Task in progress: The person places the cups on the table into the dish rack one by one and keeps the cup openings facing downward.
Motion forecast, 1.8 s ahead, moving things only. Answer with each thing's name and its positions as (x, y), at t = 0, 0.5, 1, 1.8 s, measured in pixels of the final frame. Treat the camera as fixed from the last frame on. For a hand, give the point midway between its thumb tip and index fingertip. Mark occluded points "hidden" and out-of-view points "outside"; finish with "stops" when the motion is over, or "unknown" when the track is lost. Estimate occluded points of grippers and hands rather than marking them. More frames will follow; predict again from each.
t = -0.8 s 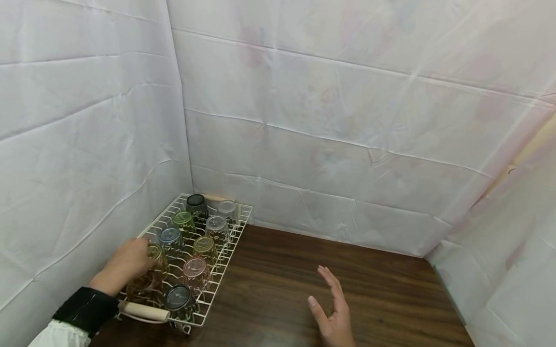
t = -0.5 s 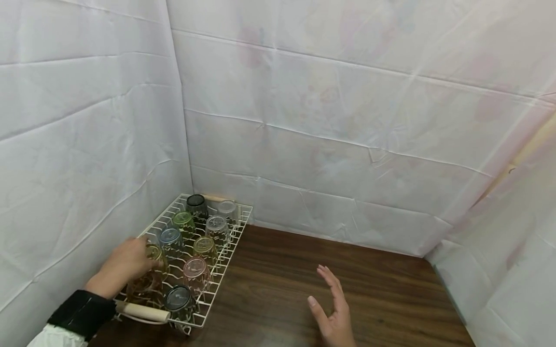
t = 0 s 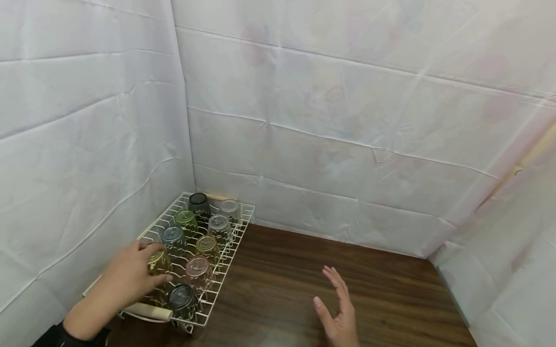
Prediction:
left hand: (163, 263) (165, 279) (163, 282) (160, 283)
right hand: (319, 287) (324, 288) (331, 289) (334, 291)

